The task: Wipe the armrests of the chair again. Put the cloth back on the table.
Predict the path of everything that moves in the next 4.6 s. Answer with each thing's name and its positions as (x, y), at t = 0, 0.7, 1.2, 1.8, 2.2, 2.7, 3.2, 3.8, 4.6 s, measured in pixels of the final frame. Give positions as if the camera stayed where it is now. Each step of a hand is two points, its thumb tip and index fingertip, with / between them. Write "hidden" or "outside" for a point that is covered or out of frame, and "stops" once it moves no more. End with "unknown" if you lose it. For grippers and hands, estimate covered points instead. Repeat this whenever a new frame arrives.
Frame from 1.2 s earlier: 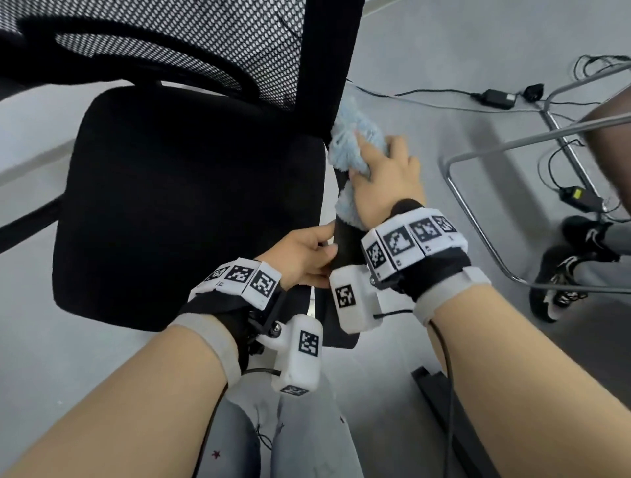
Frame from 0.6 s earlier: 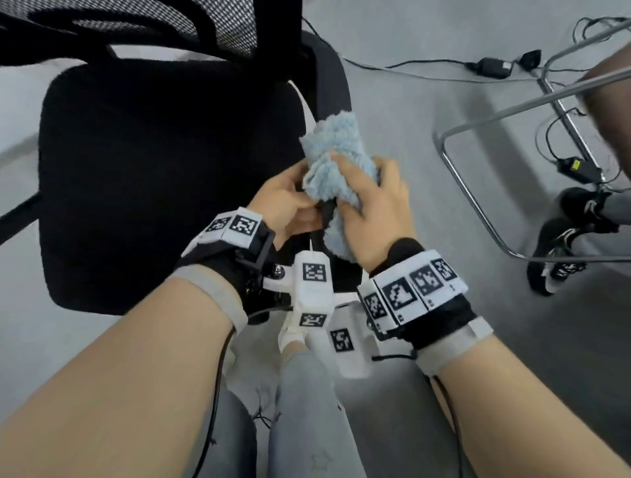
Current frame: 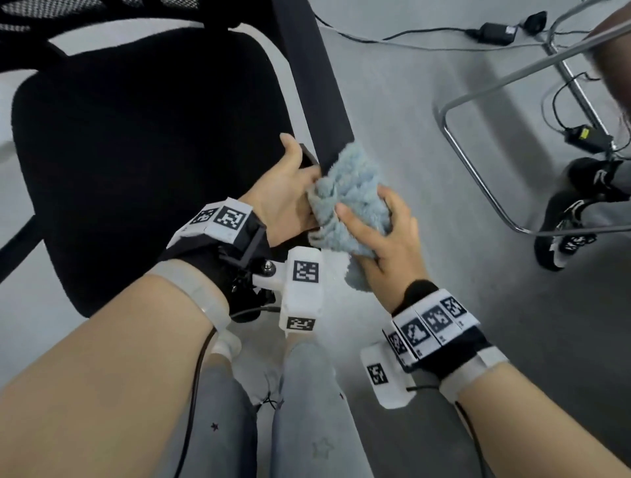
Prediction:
fluffy light blue cloth: (350, 200) (349, 195) (365, 198) (338, 164) (328, 125) (397, 283) outside outside outside
left hand: (299, 135)/(366, 177) (296, 133)/(367, 166) (316, 149)/(365, 176) (307, 152)/(346, 181) (298, 133)/(350, 161) (352, 253)/(348, 265) outside outside outside
right hand: (354, 243)/(338, 205) (337, 229)/(351, 178) (354, 196)/(382, 181) (325, 163)/(346, 110) (323, 105)/(337, 59) (434, 258)/(382, 246) outside outside outside

